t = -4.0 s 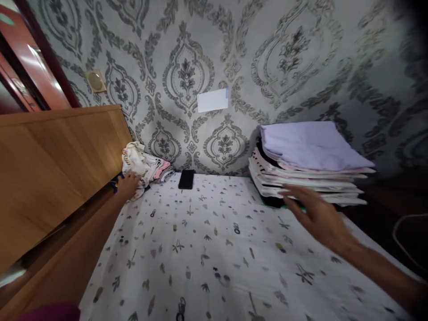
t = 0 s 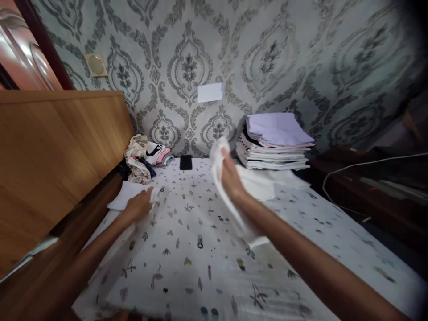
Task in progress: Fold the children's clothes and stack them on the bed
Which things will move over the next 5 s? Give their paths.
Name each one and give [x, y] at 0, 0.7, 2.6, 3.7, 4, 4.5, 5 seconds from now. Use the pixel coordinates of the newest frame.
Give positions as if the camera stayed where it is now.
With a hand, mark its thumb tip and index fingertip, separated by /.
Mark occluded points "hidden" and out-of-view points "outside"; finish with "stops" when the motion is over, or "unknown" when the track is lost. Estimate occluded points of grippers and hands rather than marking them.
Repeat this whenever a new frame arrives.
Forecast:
white shirt with black logo: [228, 195] [209, 216] [213, 213] [214, 233] [213, 238] stops
white garment with small colorful print: [130, 196] [140, 171] stops
left hand: [155, 205]/[156, 193] [143, 162]/[143, 158] [166, 185]/[163, 182] [159, 249]/[164, 246] [200, 218]/[201, 207] [193, 200]/[194, 193] [215, 176]/[214, 178]

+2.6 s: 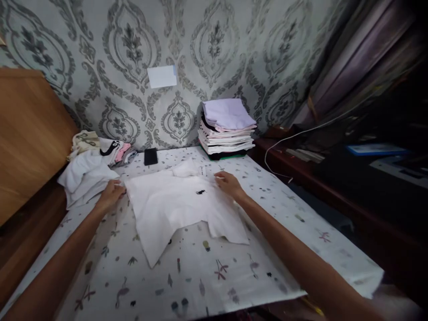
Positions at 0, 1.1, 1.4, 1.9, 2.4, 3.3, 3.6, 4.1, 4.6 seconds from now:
white shirt with black logo: [179, 205] [181, 225] [181, 229] [180, 226] [183, 226] [183, 225] [184, 227] [185, 226] [186, 221]
left hand: [126, 187]/[121, 184] [119, 264]/[127, 256] [165, 214]/[167, 202] [157, 196]/[159, 189] [178, 167]/[178, 169] [176, 168]/[172, 173] [176, 168]/[171, 173] [176, 168]/[171, 173] [185, 169]/[188, 168]
right hand: [213, 178]/[214, 178] [245, 234]/[241, 220] [193, 212]/[186, 204] [209, 178]/[206, 181] [206, 177]/[201, 177] [202, 172]/[199, 169] [206, 172]/[203, 174] [212, 173]/[202, 168] [191, 174]/[187, 162]

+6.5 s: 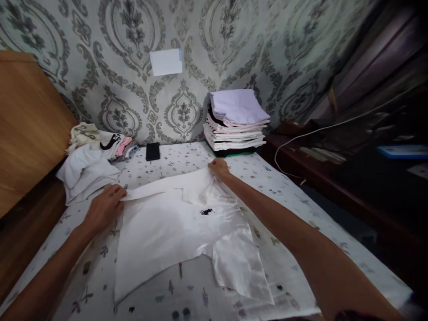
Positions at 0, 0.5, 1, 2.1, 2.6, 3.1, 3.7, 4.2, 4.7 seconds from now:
white shirt with black logo: [181, 227] [182, 228] [181, 228] [184, 226] [182, 225] [182, 228] [175, 208] stops
left hand: [120, 200]/[125, 197] [126, 194]/[128, 191] [120, 193]/[129, 185] [159, 199]/[156, 185] [135, 205]/[129, 191] [123, 292]/[130, 279] [129, 218]/[127, 223] [136, 224]/[131, 216] [132, 218]/[130, 212]
right hand: [210, 164]/[210, 166] [194, 175]/[190, 169] [193, 181]/[190, 173] [194, 177]/[195, 169] [213, 172]/[213, 163] [267, 270]/[252, 265] [211, 180]/[216, 183] [234, 200]/[231, 194] [240, 208]/[236, 192]

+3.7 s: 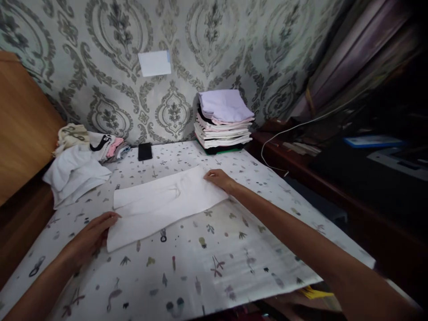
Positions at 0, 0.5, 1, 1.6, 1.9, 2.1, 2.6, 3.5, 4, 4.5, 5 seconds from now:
white shirt with black logo: [167, 203] [167, 205] [170, 204] [186, 198] [184, 201] [186, 200] [184, 201] [168, 201] [165, 199] [164, 200] [172, 196]
left hand: [121, 215]/[120, 220] [128, 220]/[123, 214] [125, 215]/[122, 210] [184, 183]/[178, 183] [196, 177]/[189, 178] [197, 172]/[191, 174] [196, 174]/[191, 173] [138, 212]/[135, 212] [120, 212]/[119, 206] [133, 227]/[135, 208] [118, 192]/[114, 192]
right hand: [201, 176]/[206, 178] [223, 193]/[221, 188] [229, 200]/[225, 186] [232, 196]/[226, 185] [231, 199]/[226, 183] [232, 200]/[226, 184] [235, 199]/[226, 188] [189, 186]/[185, 179] [189, 187]/[185, 179] [170, 204]/[166, 193] [122, 238]/[116, 239]

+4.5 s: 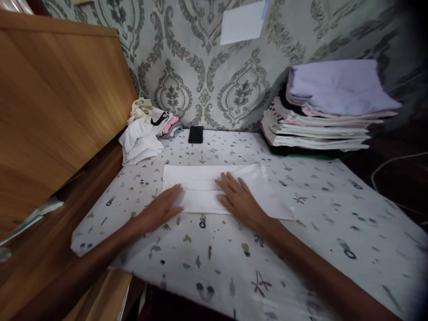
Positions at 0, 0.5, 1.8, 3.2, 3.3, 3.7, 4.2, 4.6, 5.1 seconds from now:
white shirt with black logo: [211, 189] [220, 187] [244, 193] [254, 193] [256, 193] [273, 190] [275, 186] [274, 192] [272, 193]
left hand: [178, 203]/[181, 186] [167, 167]/[165, 166] [217, 162]/[214, 164] [208, 184]/[200, 181] [220, 178]/[211, 174] [275, 184]/[273, 175] [284, 199]/[275, 181] [293, 218]/[285, 196] [251, 196]/[238, 176]
right hand: [217, 195]/[213, 182] [167, 208]/[162, 207] [222, 211]/[227, 209] [222, 175]/[216, 165] [237, 166]/[224, 160] [291, 165]/[260, 162] [290, 163]/[277, 161] [242, 169]/[237, 166] [252, 171]/[259, 165]

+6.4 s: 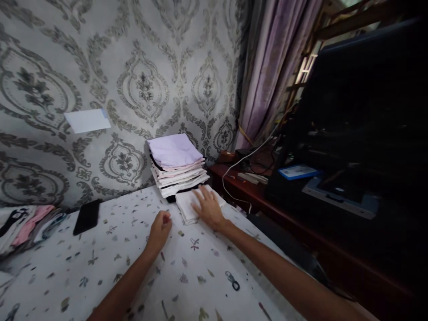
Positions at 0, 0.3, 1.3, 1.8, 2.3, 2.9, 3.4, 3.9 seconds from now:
white shirt with black logo: [196, 204] [198, 202] [185, 215] stops
white garment with small colorful print: [4, 284] [4, 284] outside outside outside outside [83, 318] [77, 245]
left hand: [171, 219]/[169, 219] [150, 312]/[158, 302] outside unknown
right hand: [194, 204]/[192, 193] [190, 215]/[187, 206] outside [98, 270]/[103, 258] outside unknown

